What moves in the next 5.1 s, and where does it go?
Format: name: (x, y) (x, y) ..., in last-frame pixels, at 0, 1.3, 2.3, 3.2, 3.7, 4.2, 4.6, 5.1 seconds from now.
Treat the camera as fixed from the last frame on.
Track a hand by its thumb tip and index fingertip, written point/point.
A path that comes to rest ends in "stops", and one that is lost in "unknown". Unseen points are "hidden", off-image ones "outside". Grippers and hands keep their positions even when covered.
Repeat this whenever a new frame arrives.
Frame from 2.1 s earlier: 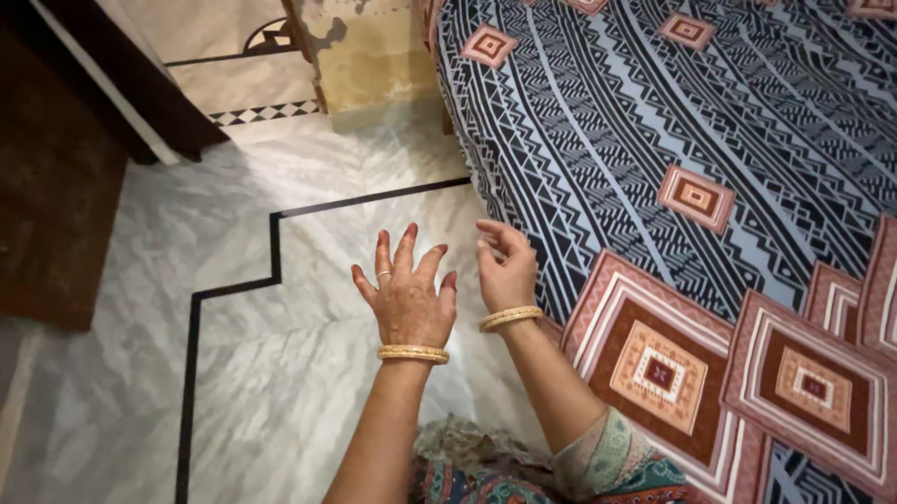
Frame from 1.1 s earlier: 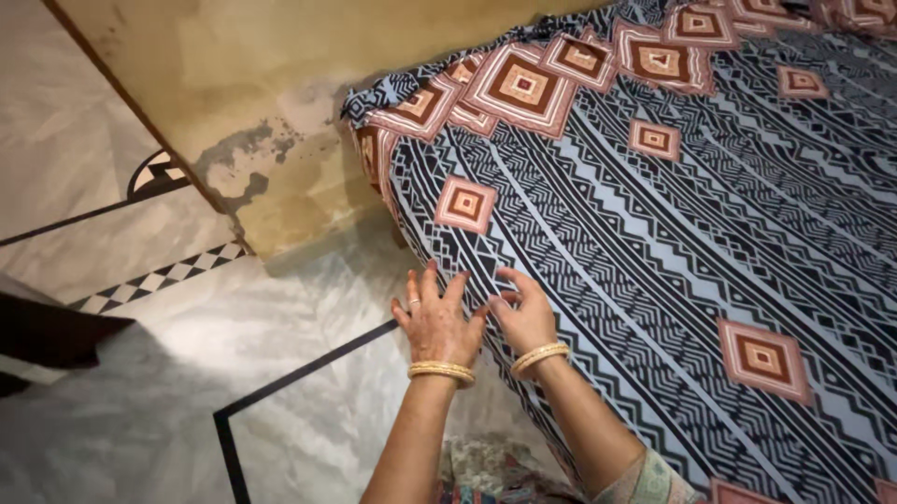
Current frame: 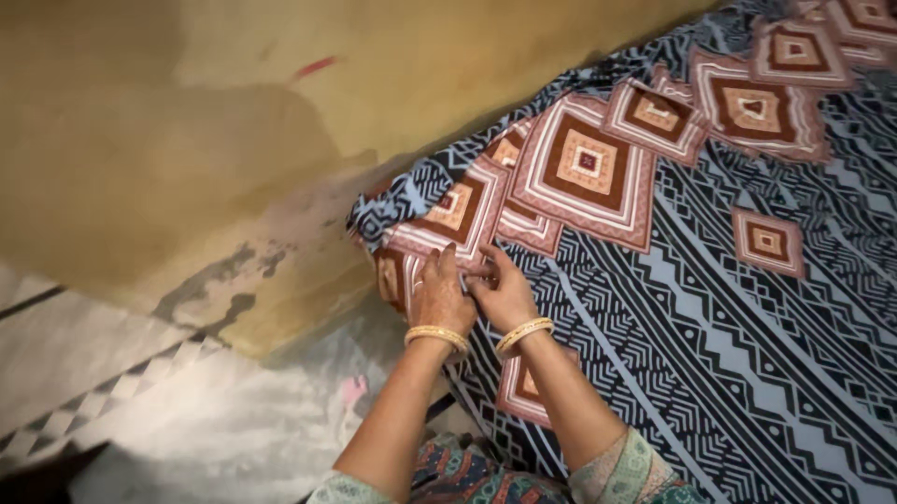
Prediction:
blue and black patterned bedsheet with pink diamonds: (673, 259) (623, 231) (639, 248) (625, 252) (624, 264) (636, 281) (637, 257) (642, 215)
left hand: (464, 293)/(447, 243) (387, 173)/(382, 163) (428, 213)/(408, 185) (407, 212)/(389, 215) (436, 229)/(443, 199) (469, 266)/(483, 234) (461, 248)/(469, 196) (493, 166)/(477, 165)
right hand: (470, 281)/(478, 246) (417, 215)/(434, 197) (445, 229)/(465, 209) (435, 228)/(439, 197) (449, 238)/(457, 213) (499, 282)/(507, 265) (488, 246)/(490, 223) (518, 159)/(530, 153)

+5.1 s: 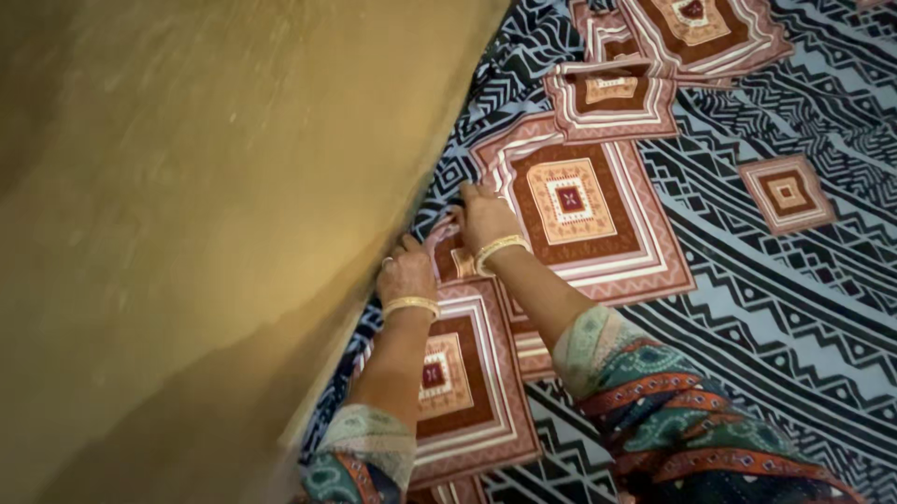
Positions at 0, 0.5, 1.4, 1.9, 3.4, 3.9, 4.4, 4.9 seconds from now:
blue and black patterned bedsheet with pink diamonds: (652, 231) (646, 202) (629, 221) (620, 256) (586, 257) (582, 287) (625, 345) (746, 410)
left hand: (432, 237)/(407, 239) (425, 246)/(406, 254) (403, 294)/(385, 285) (389, 329)/(382, 316) (393, 322)/(370, 322) (352, 362)/(348, 367) (432, 383)/(400, 341) (530, 429)/(534, 363)
right hand: (456, 208)/(464, 191) (461, 191)/(464, 187) (412, 272)/(399, 257) (432, 306)/(410, 270) (398, 305)/(405, 284) (372, 328)/(381, 306) (432, 331)/(420, 285) (554, 418)/(556, 362)

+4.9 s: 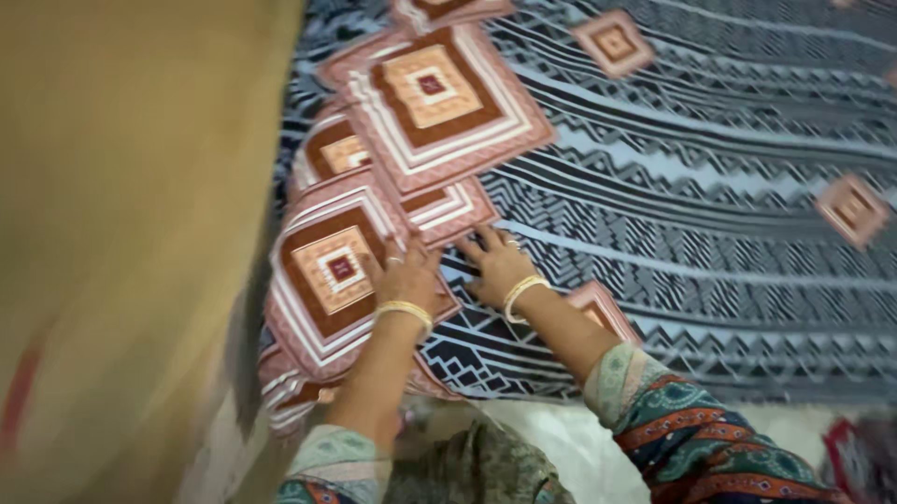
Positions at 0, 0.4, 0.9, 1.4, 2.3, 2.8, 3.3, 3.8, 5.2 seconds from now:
blue and black patterned bedsheet with pink diamonds: (589, 196) (582, 235) (582, 235) (582, 235) (565, 193) (683, 53) (660, 34) (604, 34) (625, 10)
left hand: (447, 300)/(435, 242) (439, 282)/(435, 223) (444, 261)/(443, 212) (414, 259)/(408, 204) (301, 199)/(299, 194) (405, 120)/(380, 87) (455, 131)/(437, 97) (445, 96)/(438, 45) (455, 11)/outside
right hand: (470, 289)/(458, 241) (478, 331)/(466, 283) (546, 291)/(533, 236) (519, 276)/(508, 233) (428, 237)/(418, 222) (482, 93)/(472, 61) (519, 42)/(515, 23) (485, 74)/(481, 43) (534, 83)/(491, 46)

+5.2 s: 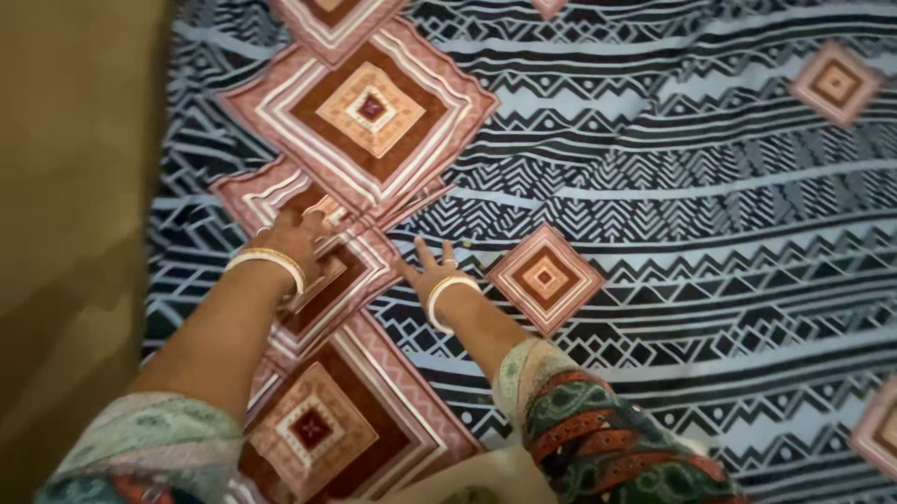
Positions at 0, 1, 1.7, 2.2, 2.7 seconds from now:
blue and black patterned bedsheet with pink diamonds: (540, 231) (512, 207) (460, 110) (410, 83) (401, 75)
left hand: (331, 268)/(318, 215) (349, 141)/(336, 136) (279, 152)/(273, 144) (228, 179)/(203, 181) (222, 171)/(168, 136)
right hand: (453, 303)/(397, 260) (430, 315)/(413, 246) (318, 156)/(304, 129) (277, 167)/(297, 142) (220, 87)/(227, 81)

